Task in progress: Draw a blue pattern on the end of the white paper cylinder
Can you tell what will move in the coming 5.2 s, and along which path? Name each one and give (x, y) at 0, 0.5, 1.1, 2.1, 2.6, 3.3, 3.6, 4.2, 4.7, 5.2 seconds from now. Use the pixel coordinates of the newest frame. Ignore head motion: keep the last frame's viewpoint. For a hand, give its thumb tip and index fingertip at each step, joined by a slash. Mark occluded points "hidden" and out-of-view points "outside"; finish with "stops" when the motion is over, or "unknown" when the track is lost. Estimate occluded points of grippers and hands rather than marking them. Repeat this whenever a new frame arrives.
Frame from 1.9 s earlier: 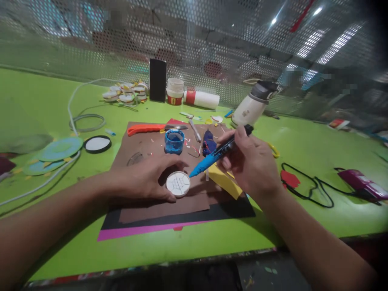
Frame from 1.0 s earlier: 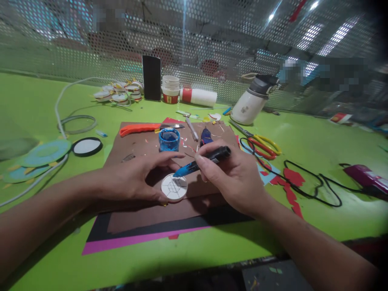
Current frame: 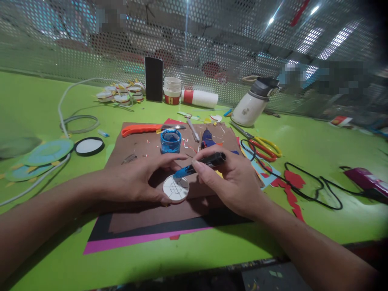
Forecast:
left hand: (174, 203)/(190, 158) (174, 203)/(190, 159) (175, 203)/(193, 161) (175, 204)/(194, 164) stops
right hand: (186, 164)/(192, 166) (185, 164)/(191, 167) (186, 165)/(192, 168) (186, 164)/(193, 168) (187, 165)/(193, 170) (192, 158)/(201, 167) (189, 161)/(198, 169) (187, 164)/(195, 172) (187, 164)/(193, 170) (184, 164)/(190, 171)

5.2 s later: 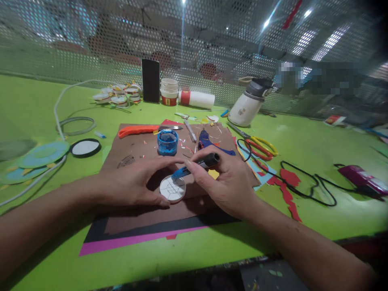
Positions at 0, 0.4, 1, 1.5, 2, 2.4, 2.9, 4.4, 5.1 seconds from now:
blue and black marker: (195, 166) (201, 163) (197, 165) (196, 166) (196, 165) (195, 167) (204, 162) (197, 165) (195, 166)
right hand: (179, 164)/(186, 170) (187, 158)/(195, 166) (184, 160)/(190, 170) (185, 160)/(189, 170) (184, 162)/(190, 170) (183, 162)/(189, 170) (187, 149)/(201, 166) (183, 160)/(192, 170) (182, 160)/(191, 169)

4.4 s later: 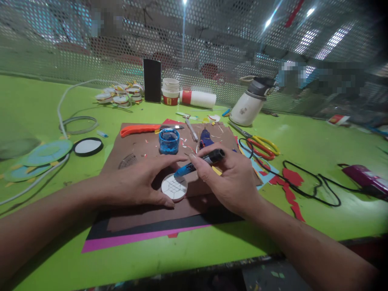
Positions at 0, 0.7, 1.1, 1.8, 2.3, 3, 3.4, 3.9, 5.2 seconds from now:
left hand: (177, 207)/(188, 159) (175, 208)/(188, 159) (173, 202)/(189, 156) (174, 205)/(185, 158) (175, 207)/(187, 158) (176, 207)/(188, 158) (176, 206)/(189, 158) (178, 208)/(190, 157) (175, 197)/(189, 154)
right hand: (185, 158)/(194, 168) (184, 158)/(192, 167) (184, 158)/(193, 168) (186, 157)/(194, 167) (185, 158)/(192, 167) (178, 153)/(200, 170) (182, 145)/(204, 164) (179, 151)/(199, 168) (184, 158)/(193, 169)

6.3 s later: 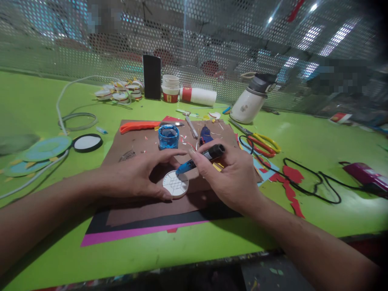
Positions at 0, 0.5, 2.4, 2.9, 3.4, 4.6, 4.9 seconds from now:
blue and black marker: (200, 159) (200, 160) (199, 160) (203, 159) (200, 160) (199, 159) (214, 149)
right hand: (185, 152)/(198, 166) (186, 151)/(200, 165) (184, 152)/(197, 166) (190, 148)/(203, 167) (185, 153)/(194, 166) (177, 144)/(204, 167) (203, 128)/(216, 156)

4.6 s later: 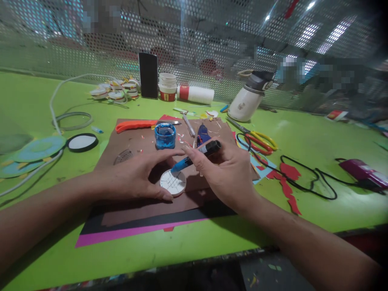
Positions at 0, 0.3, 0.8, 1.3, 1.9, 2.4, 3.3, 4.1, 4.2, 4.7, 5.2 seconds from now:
blue and black marker: (195, 157) (210, 147) (213, 133) (192, 117) (178, 126) (197, 113) (217, 149) (204, 159) (202, 160) (200, 162) (199, 163)
left hand: (176, 200)/(187, 152) (175, 200)/(184, 153) (174, 200)/(182, 169) (177, 200)/(186, 170) (177, 197)/(191, 169) (177, 198)/(187, 169) (169, 197)/(183, 164) (174, 199)/(189, 156) stops
right hand: (173, 142)/(201, 165) (199, 125)/(212, 154) (203, 125)/(204, 131) (180, 113)/(187, 121) (167, 130)/(169, 132) (185, 98)/(194, 114) (207, 120)/(214, 144) (182, 154)/(198, 161) (181, 157)/(196, 162) (184, 160)/(192, 165) (184, 162)/(191, 165)

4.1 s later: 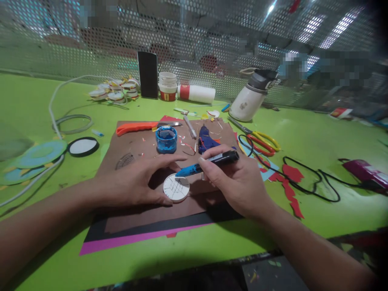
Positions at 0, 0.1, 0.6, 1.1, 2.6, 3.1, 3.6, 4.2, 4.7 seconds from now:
right hand: (184, 161)/(200, 166) (183, 163)/(198, 168) (186, 166)/(194, 171) (186, 168)/(193, 171) (194, 159)/(203, 165) (190, 165)/(198, 168) (188, 165)/(197, 168) (188, 166)/(196, 172) (191, 162)/(198, 168)

